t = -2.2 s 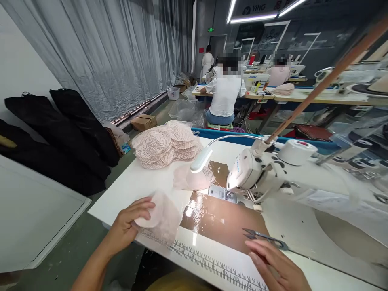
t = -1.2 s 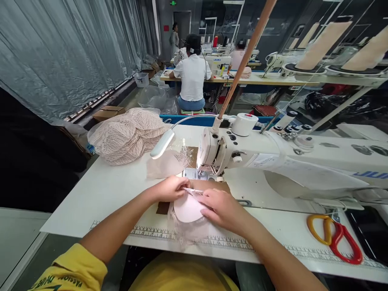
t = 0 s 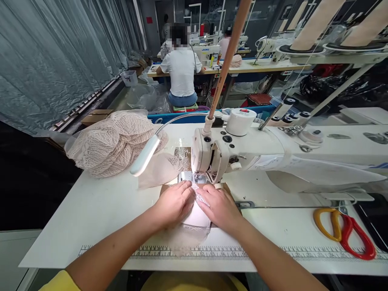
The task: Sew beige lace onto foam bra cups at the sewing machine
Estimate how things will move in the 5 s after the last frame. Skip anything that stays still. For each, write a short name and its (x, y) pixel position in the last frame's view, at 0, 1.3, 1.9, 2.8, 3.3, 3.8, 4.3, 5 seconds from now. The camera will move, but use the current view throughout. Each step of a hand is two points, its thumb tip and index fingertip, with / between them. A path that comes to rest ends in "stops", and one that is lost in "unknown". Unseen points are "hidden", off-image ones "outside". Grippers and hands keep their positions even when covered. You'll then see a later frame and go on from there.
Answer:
foam bra cup with beige lace: (194, 217) (183, 206) (181, 202) (181, 198) (179, 193) (179, 190) (178, 191) (179, 198)
left hand: (191, 202)/(194, 190) (191, 202)/(197, 194) (190, 197)/(198, 189) (192, 197)/(200, 186) (188, 193)/(195, 185) (175, 180)/(170, 182) (178, 184)/(168, 193) (171, 192)/(170, 191)
right hand: (200, 200)/(196, 192) (208, 196)/(197, 193) (210, 193)/(198, 187) (206, 193)/(197, 184) (204, 194)/(196, 187) (198, 202)/(194, 198) (197, 203)/(192, 197) (196, 203)/(197, 206)

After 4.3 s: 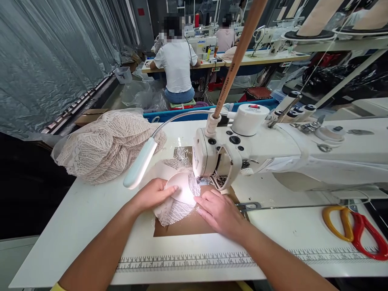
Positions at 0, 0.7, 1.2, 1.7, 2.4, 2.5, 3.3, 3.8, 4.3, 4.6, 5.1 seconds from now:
foam bra cup with beige lace: (179, 195) (180, 202) (184, 223) (185, 226) (187, 230) (186, 231) (186, 235) stops
dark metal thread snips: (248, 207) (248, 207) (248, 207) (248, 207) (236, 198) (235, 198) (197, 207) (197, 207) (197, 207) (197, 207) (193, 232)
left hand: (178, 188)/(168, 198) (172, 197)/(171, 195) (176, 213)/(174, 201) (191, 201)/(185, 201) (189, 200)/(183, 206) (189, 201)/(182, 206) (192, 205)/(195, 206) (191, 205)/(195, 206) (192, 205)/(196, 207) (192, 205)/(195, 210) (193, 205)/(190, 213)
right hand: (200, 207)/(195, 200) (199, 208)/(201, 210) (205, 210)/(211, 216) (206, 211)/(211, 217) (254, 211)/(240, 195) (249, 211)/(236, 195) (201, 213)/(198, 196) (201, 213)/(198, 196) (201, 213)/(198, 196) (201, 213)/(198, 196) (196, 233)/(188, 215)

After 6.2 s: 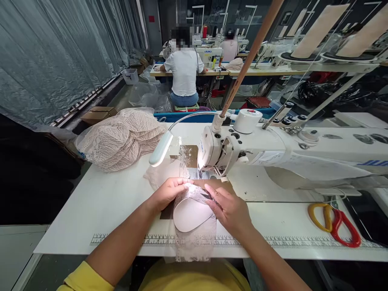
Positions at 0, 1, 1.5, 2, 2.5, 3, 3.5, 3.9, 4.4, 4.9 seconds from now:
foam bra cup with beige lace: (194, 214) (193, 214) (194, 210) (189, 199) (192, 203) (189, 195) (188, 196) (188, 197) (187, 197) (187, 194)
dark metal thread snips: (207, 196) (200, 188) (223, 193) (245, 198) stops
left hand: (192, 186)/(195, 184) (194, 190)/(197, 186) (197, 192)/(199, 188) (191, 170)/(191, 173) (199, 194)/(201, 181) (195, 186)/(202, 182) (199, 183)/(195, 189) (201, 186)/(201, 188) (199, 190)/(203, 188) (199, 188)/(203, 183)
right hand: (209, 199)/(206, 185) (206, 191)/(200, 183) (215, 194)/(208, 191) (208, 189)/(204, 190) (208, 188)/(202, 182) (211, 185)/(204, 183) (208, 190)/(205, 193) (206, 192)/(203, 195) (209, 187)/(201, 186) (210, 186)/(202, 182)

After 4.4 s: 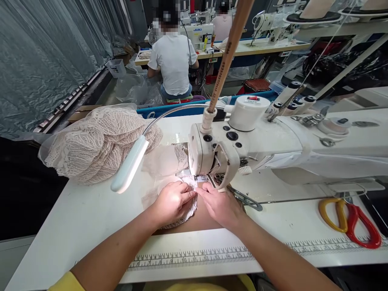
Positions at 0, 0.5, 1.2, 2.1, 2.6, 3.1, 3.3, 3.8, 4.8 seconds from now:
foam bra cup with beige lace: (180, 206) (180, 202) (176, 195) (179, 194) (178, 195) (179, 195) (179, 195) (179, 192) (178, 189)
left hand: (193, 197)/(197, 194) (192, 194)/(198, 188) (177, 187)/(175, 184) (175, 190)/(172, 181) (189, 196)/(197, 191) (187, 197)/(198, 187) (187, 195)/(197, 185) (187, 192)/(196, 184) (188, 196)/(195, 190)
right hand: (205, 192)/(196, 191) (206, 190)/(197, 185) (196, 209)/(194, 207) (196, 208)/(193, 202) (199, 203)/(195, 202) (206, 192)/(197, 188) (206, 191)/(197, 187) (206, 191)/(196, 186) (206, 194)/(195, 187)

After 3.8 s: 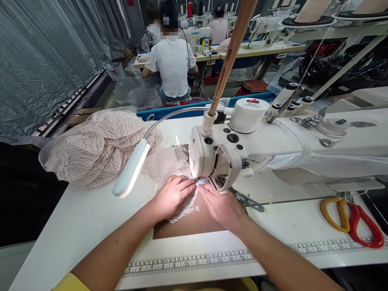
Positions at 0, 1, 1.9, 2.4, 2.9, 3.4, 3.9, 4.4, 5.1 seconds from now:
foam bra cup with beige lace: (180, 195) (179, 191) (180, 190) (180, 187) (179, 185) (177, 180) (175, 178) (183, 189) (181, 191)
left hand: (188, 194)/(197, 186) (190, 198)/(196, 192) (191, 198)/(197, 189) (194, 200)/(197, 185) (193, 201)/(198, 191) (189, 193)/(198, 188) (188, 189)/(196, 181) (191, 207)/(189, 196) (195, 218)/(197, 193)
right hand: (207, 193)/(198, 188) (208, 196)/(196, 189) (213, 200)/(198, 195) (211, 195)/(199, 190) (212, 205)/(200, 202) (210, 198)/(197, 191) (209, 193)/(197, 187) (210, 191)/(202, 186) (206, 195)/(196, 190)

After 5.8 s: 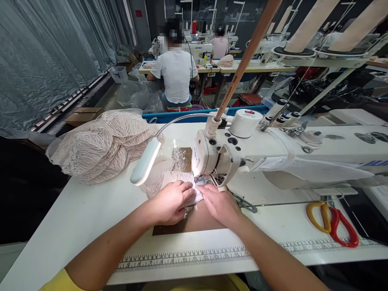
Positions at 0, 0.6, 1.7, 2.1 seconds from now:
foam bra cup with beige lace: (181, 186) (180, 187) (178, 181) (174, 176)
left hand: (185, 209)/(196, 195) (188, 195)/(180, 201) (186, 195)/(196, 189) (184, 187)/(193, 181)
right hand: (206, 194)/(196, 188) (200, 195)/(196, 196) (202, 202)/(198, 199) (198, 198)/(194, 191)

